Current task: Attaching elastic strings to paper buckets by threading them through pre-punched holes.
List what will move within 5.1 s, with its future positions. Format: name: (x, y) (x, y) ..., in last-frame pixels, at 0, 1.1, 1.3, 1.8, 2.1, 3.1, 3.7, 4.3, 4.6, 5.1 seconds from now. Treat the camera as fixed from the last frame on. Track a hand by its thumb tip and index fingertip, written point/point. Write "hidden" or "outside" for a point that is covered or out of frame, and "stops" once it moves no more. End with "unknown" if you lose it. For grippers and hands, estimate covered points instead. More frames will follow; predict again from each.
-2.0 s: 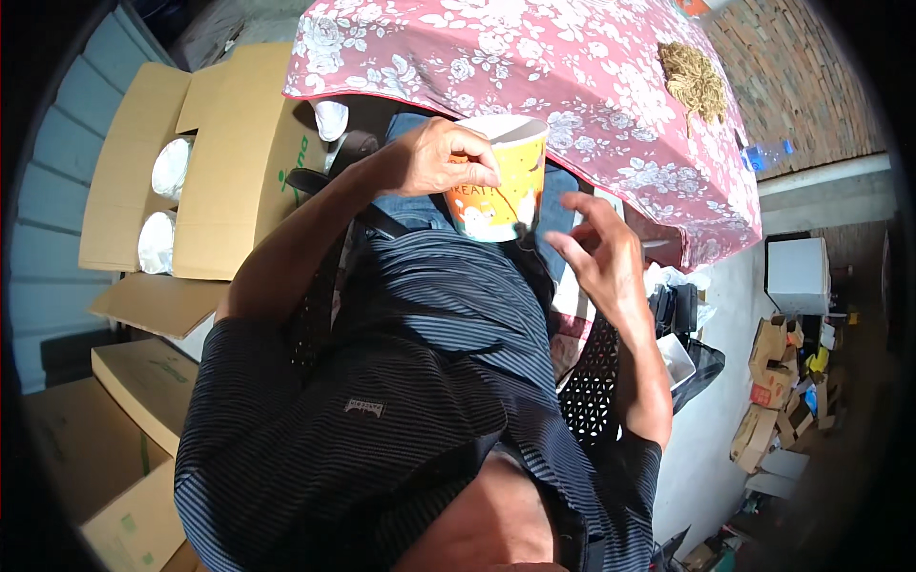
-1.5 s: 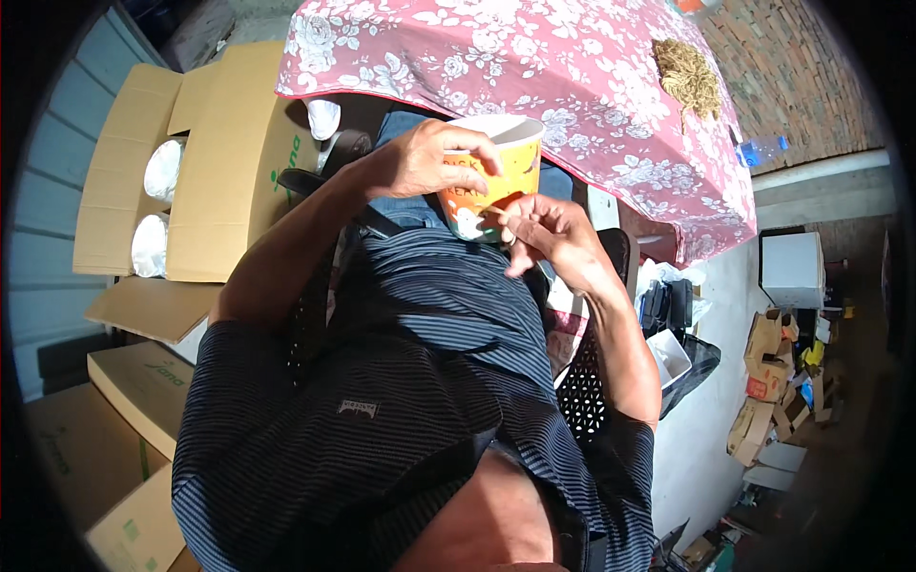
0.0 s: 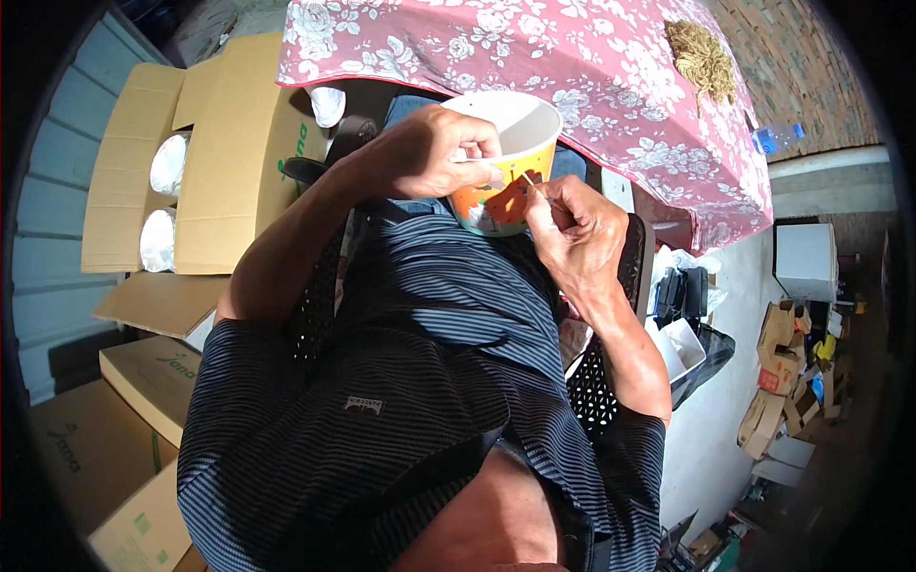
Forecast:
orange printed paper bucket: (504, 160) (495, 151) (482, 145) (493, 148) (491, 143) (537, 166) (523, 162) stops
tan elastic string: (531, 183) (524, 187) (526, 183) (532, 174) (548, 185) (603, 225) (599, 207) (590, 226) (593, 229) (579, 221)
left hand: (498, 182)/(484, 168) (508, 176)/(527, 165) (506, 184)/(516, 181) (515, 154)/(519, 158) (569, 170)/(567, 178) (594, 227)/(586, 239) (585, 209)/(570, 221) (583, 241)/(589, 225) (583, 227)/(585, 222) (583, 218)/(586, 211)
right hand: (536, 196)/(542, 203) (527, 193)/(535, 197) (527, 199)/(534, 204) (540, 189)/(536, 173) (559, 203)/(552, 178) (631, 230)/(614, 236) (586, 228)/(596, 224) (590, 238)/(587, 244) (604, 224)/(592, 225) (583, 226)/(579, 231)

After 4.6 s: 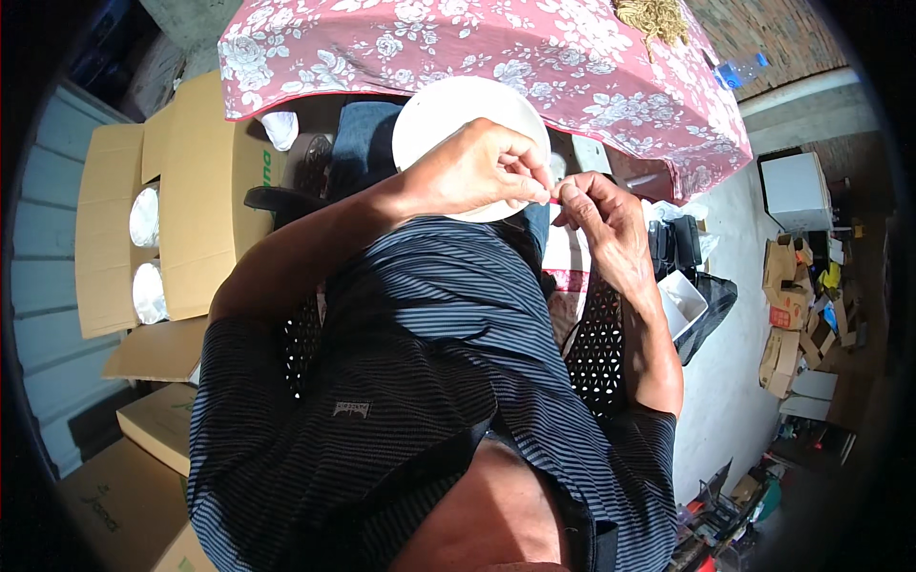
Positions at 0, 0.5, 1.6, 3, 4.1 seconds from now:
tan elastic string: (554, 196) (537, 190) (537, 191) (544, 188) (558, 215)
left hand: (542, 195)/(544, 190) (540, 186)/(543, 179) (527, 189)/(531, 182) (539, 183)/(537, 161) (544, 219)/(545, 209)
right hand: (564, 188)/(554, 192) (544, 195)/(541, 201) (548, 195)/(542, 200) (550, 203)/(552, 189) (566, 218)/(563, 232)

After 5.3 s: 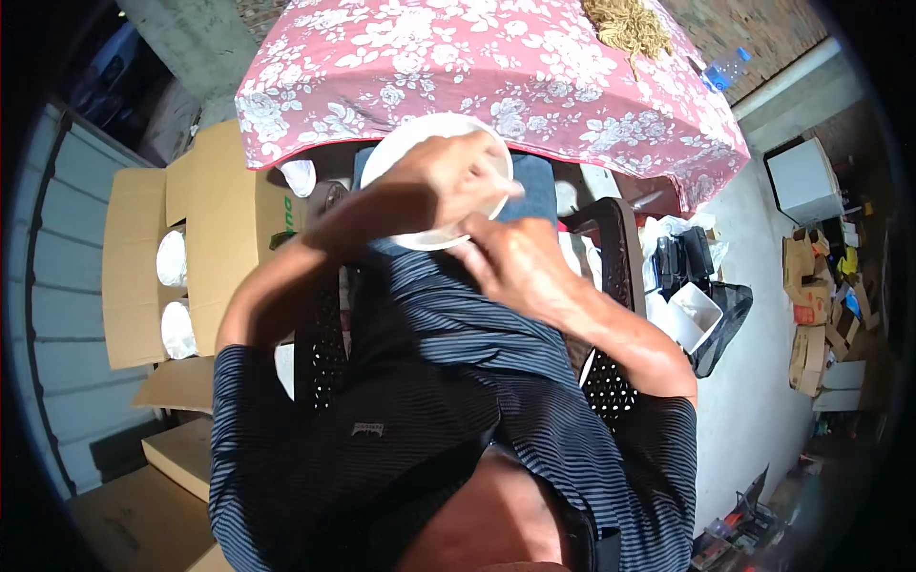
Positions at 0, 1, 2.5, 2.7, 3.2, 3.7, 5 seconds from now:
orange printed paper bucket: (437, 180) (465, 229) (481, 210) (478, 204) (476, 203) (476, 202) (454, 188)
tan elastic string: hidden (566, 190) (562, 194) (509, 222) (518, 211) (516, 215) hidden
left hand: (490, 194)/(498, 170) (502, 318)/(501, 241) (469, 204)/(466, 192) (465, 201)/(462, 187) (467, 211)/(462, 197) (474, 218)/(469, 207) (484, 233)/(488, 199)
right hand: (461, 250)/(471, 239) (607, 191)/(590, 152) (591, 209)/(585, 209) (530, 234)/(526, 232) (529, 222)/(524, 224) (531, 226)/(526, 228) (517, 230)/(516, 237)

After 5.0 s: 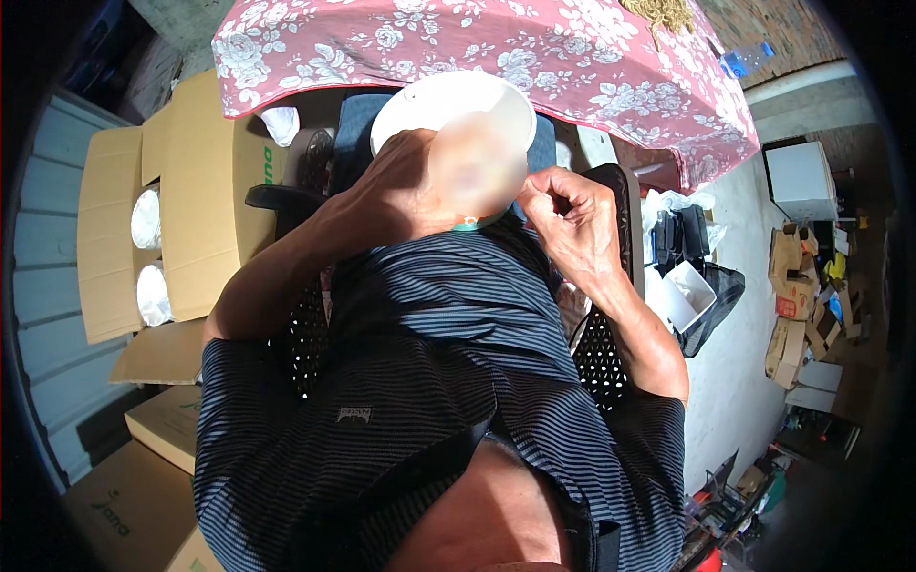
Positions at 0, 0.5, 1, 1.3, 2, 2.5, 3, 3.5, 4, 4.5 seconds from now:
orange printed paper bucket: (455, 140) (459, 142) (459, 143) (462, 142) (461, 146) (449, 139) (461, 148) (478, 156) (485, 158) (492, 159)
tan elastic string: hidden (512, 188) (509, 187) (505, 192) hidden hidden (505, 164) (507, 166) (506, 164) (522, 160)
left hand: (486, 191)/(493, 155) (492, 197)/(503, 159) (491, 194)/(503, 158) (496, 200)/(509, 161) (500, 173)/(501, 173) (493, 176)/(490, 174) (476, 162)/(477, 157) (488, 154)/(485, 149) (479, 123)/(480, 126) (501, 117)/(490, 118)
right hand: (523, 191)/(520, 199) (526, 188)/(521, 198) (523, 188)/(515, 194) (523, 188)/(518, 195) (516, 186)/(517, 195) (520, 185)/(517, 191) (524, 191)/(519, 163) (538, 173)/(517, 170) (544, 167)/(526, 166) (535, 172)/(522, 173)

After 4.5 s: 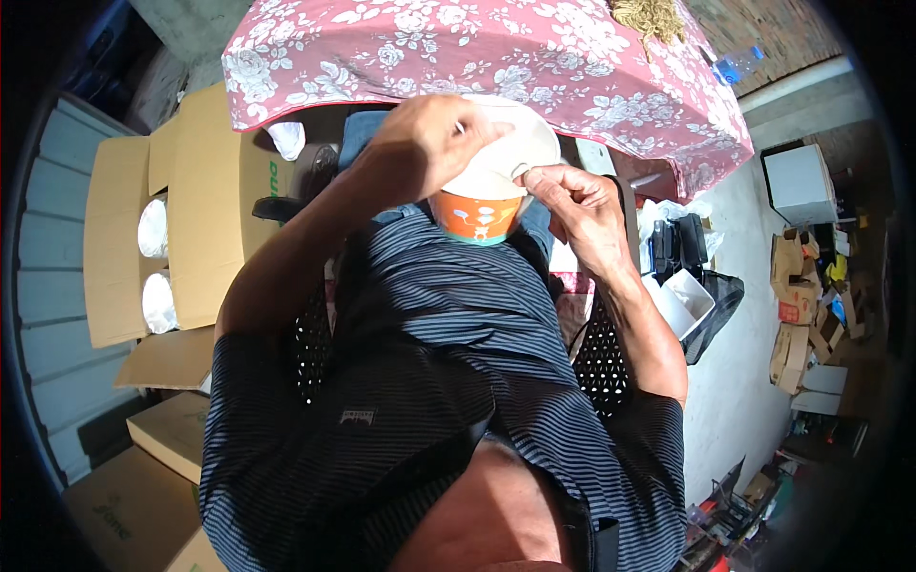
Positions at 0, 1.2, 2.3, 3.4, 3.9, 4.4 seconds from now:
orange printed paper bucket: (488, 172) (570, 211) (437, 177) (481, 173) (484, 175) (476, 173)
tan elastic string: (517, 172) (574, 208) (523, 112) (564, 180) (546, 162) (543, 162)
left hand: (496, 131)/(486, 132) (563, 200)/(560, 205) (524, 100)/(519, 111) (552, 182)/(556, 175) (540, 161)/(544, 166) (537, 158)/(539, 164)
right hand: (529, 183)/(517, 185) (617, 190)/(616, 172) (527, 136)/(523, 135) (569, 193)/(560, 159) (553, 186)/(545, 177) (561, 186)/(559, 163)

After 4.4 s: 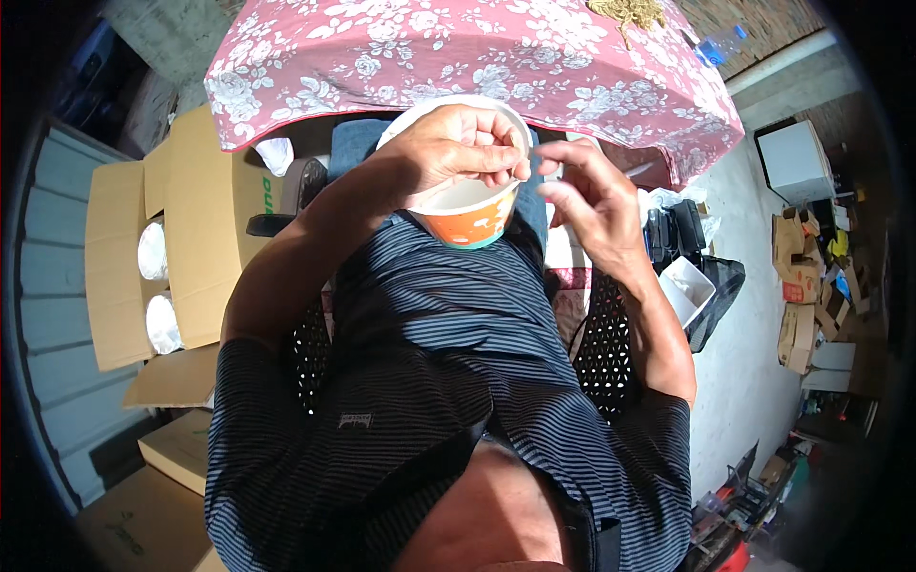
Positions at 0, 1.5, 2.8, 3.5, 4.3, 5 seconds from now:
orange printed paper bucket: (458, 176) (464, 176) (458, 162) (454, 164) (471, 170) (465, 148)
tan elastic string: (525, 160) (507, 171) (516, 176) (512, 178) (522, 166) (518, 145)
left hand: (518, 157)/(522, 162) (496, 157)/(501, 156) (503, 160)/(503, 153) (504, 164)/(503, 169) (499, 154)/(504, 133) (508, 109)/(520, 98)
right hand: (546, 183)/(542, 160) (520, 166)/(514, 160) (524, 178)/(525, 177) (522, 181)/(525, 182) (551, 169)/(540, 166) (520, 177)/(503, 164)

